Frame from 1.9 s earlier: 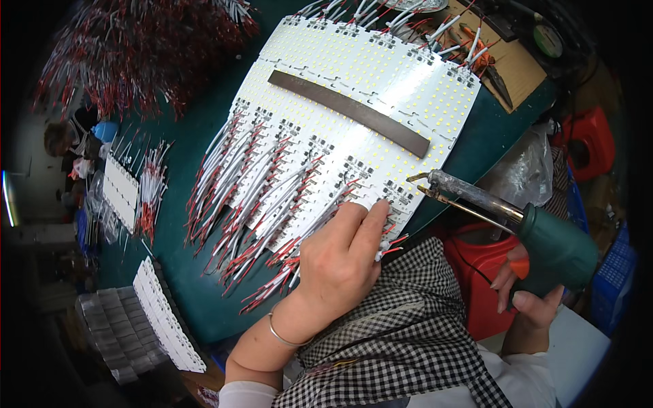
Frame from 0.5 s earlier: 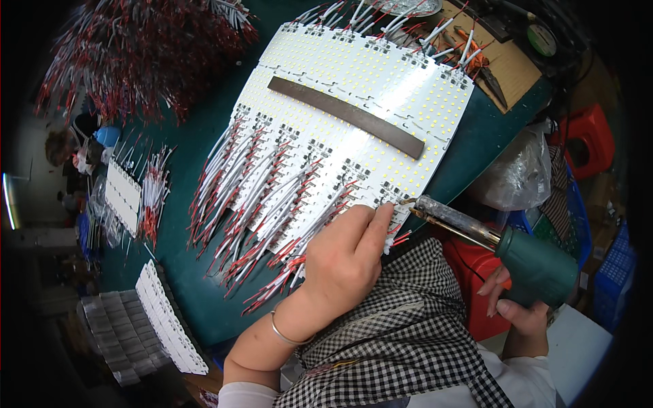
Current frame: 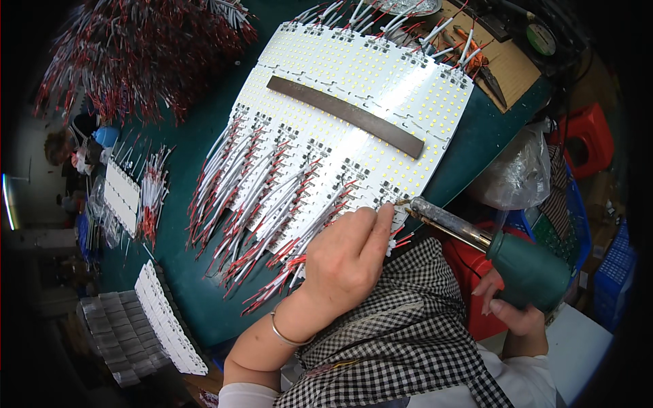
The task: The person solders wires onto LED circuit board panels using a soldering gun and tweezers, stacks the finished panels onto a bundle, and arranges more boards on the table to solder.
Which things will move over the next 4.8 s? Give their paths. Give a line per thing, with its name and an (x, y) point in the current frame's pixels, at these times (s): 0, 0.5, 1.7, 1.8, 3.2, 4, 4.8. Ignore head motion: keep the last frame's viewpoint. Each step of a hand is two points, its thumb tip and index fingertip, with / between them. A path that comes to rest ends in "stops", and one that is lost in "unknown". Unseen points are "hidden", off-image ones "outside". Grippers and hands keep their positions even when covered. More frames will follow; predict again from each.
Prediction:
green soldering gun: (510, 260) (546, 241) (497, 2) (492, 1) (477, 18) stops
long flat dark metal bar: (348, 112) (348, 112) (348, 112) (348, 112) (510, 155) (512, 114) (512, 114)
stack of LED panels with soldered wires: (334, 146) (334, 146) (334, 146) (334, 146) (334, 146) (332, 128) (344, 143)
small handful of red and white wires: (398, 242) hidden (276, 322) (262, 325) (169, 238) stops
right hand: (491, 307)/(495, 267) (524, 301)/(528, 239) (525, 8)/(499, 17) (514, 3)/(491, 13) (521, 203)/(538, 205) (429, 192)/(449, 136) (453, 250)/(455, 169)

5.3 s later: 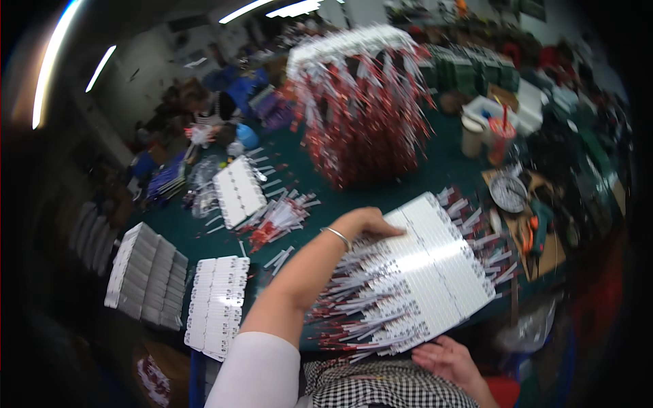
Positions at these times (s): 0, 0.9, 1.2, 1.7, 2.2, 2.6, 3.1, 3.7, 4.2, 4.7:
stack of LED panels with soldered wires: (423, 273) (409, 249) (423, 228) (405, 253) (383, 248) (371, 252) (352, 259) (335, 255) (319, 258) (338, 221)
left hand: (404, 237)/(377, 232) (395, 213)/(359, 184) (397, 204)/(376, 162) (363, 239)/(352, 168) (342, 238)/(323, 169) (322, 190)/(329, 155) (335, 192)/(346, 164) (336, 192)/(356, 162) (354, 209)/(355, 170) (376, 294)/(392, 256)
right hand: (431, 354)/(425, 338) (374, 335)/(373, 317) (339, 297)/(336, 293) (433, 236)/(472, 165) (408, 227)/(448, 157) (409, 226)/(425, 177) (398, 244)/(380, 201) (371, 266)/(342, 240) (365, 233)/(354, 164) (392, 229)/(398, 187)

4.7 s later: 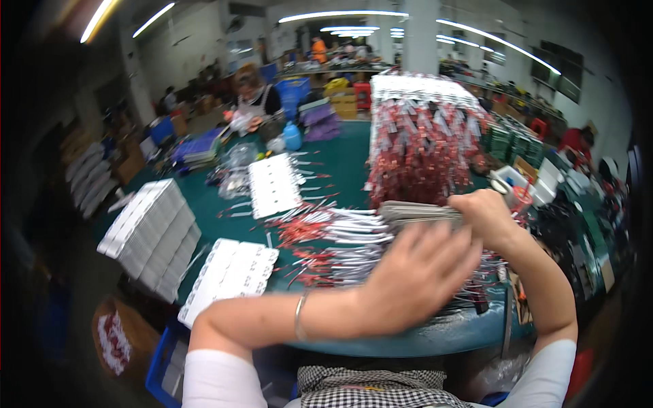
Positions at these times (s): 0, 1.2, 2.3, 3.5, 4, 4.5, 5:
stack of LED panels with soldered wires: (420, 230) (429, 47) (423, 80) stops
stack of unwired white LED panels: (230, 277) (230, 277) (230, 277) (234, 296) (238, 290) (279, 248) (309, 269)
left hand: (440, 292)/(466, 260) (383, 48)/(386, 54) (357, 68)/(364, 82) (204, 307)/(208, 313) (199, 301)/(222, 312) (219, 288)/(206, 277) (226, 269)/(198, 249)
right hand: (446, 249)/(460, 216) (475, 46)/(464, 48) (486, 82)/(468, 89) (252, 317)/(251, 317) (275, 308)/(272, 295) (332, 284)/(323, 273) (349, 305)/(344, 284)

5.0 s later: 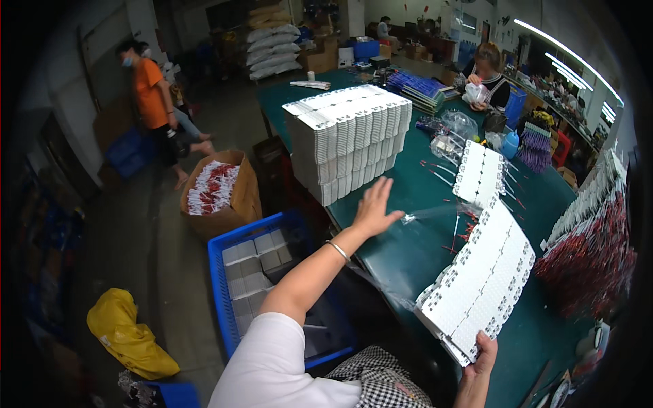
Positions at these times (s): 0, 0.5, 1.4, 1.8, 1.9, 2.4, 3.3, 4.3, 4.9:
stack of unwired white LED panels: (480, 280) (494, 292) (521, 291) (497, 307) (506, 317) (512, 359) (537, 310) (513, 313) (537, 359)
clear plastic wrapping strip: (428, 213) (471, 235) (527, 403) (561, 329) (542, 336) hidden hidden outside hidden
left hand: (400, 216)/(390, 179) (450, 238)/(454, 239) (473, 305)/(495, 304) (474, 321)/(500, 335) (470, 336)/(495, 353) (472, 360)/(497, 350) (505, 332)/(523, 298) (470, 337)/(484, 303) (478, 374)/(494, 345)
right hand: (480, 335)/(483, 312) (486, 355)/(491, 326) (498, 405)/(507, 398) (539, 322)/(550, 299) (529, 318)/(535, 299) unknown

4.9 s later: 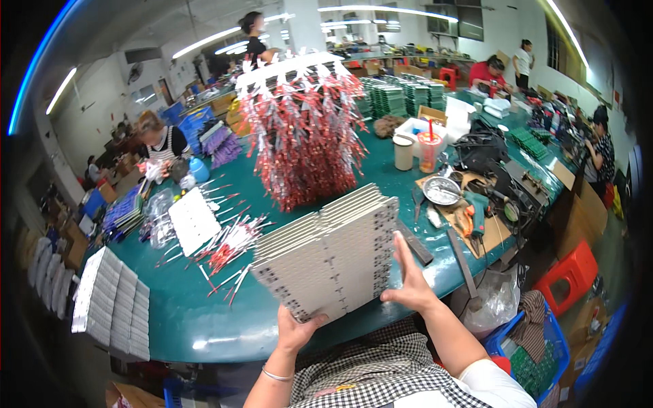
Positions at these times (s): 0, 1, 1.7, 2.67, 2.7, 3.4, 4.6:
stack of unwired white LED panels: (329, 255) (360, 242) (364, 240) (376, 230) (371, 229) (358, 267) (339, 272)
left hand: (323, 315)/(303, 290) (334, 285)/(295, 262) (342, 292)/(292, 256) (354, 273)/(321, 255) (350, 269)/(322, 255) (339, 270)/(331, 274) (339, 342)/(311, 301)
right hand: (378, 297)/(398, 236) (377, 270)/(390, 238) (376, 278)/(387, 242) (401, 268)/(410, 241) (402, 267)/(413, 239) (383, 273)/(385, 254) (320, 312)/(316, 274)

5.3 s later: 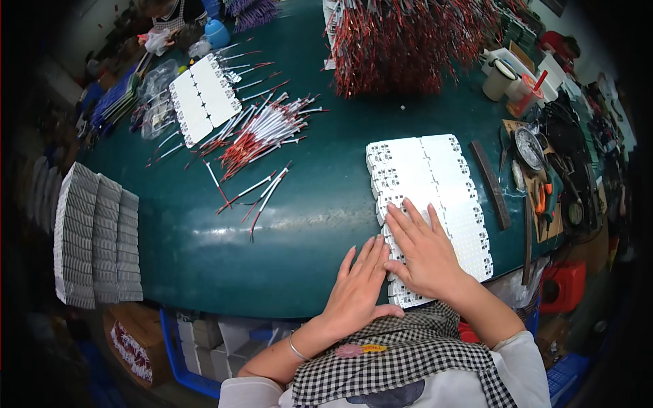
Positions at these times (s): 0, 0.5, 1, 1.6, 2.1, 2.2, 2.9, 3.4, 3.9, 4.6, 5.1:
stack of unwired white LED panels: (428, 214) (430, 215) (434, 212) (436, 213) (441, 212) (441, 212) (444, 212) (446, 211) stops
right hand: (386, 266)/(392, 217) (381, 270)/(389, 221) (385, 272)/(392, 223) (393, 269)/(394, 226) (388, 276)/(389, 234) (388, 275)/(389, 234) (393, 274)/(391, 235) (393, 275)/(391, 235) (397, 272)/(395, 233) (394, 277)/(391, 238) (397, 272)/(394, 235)

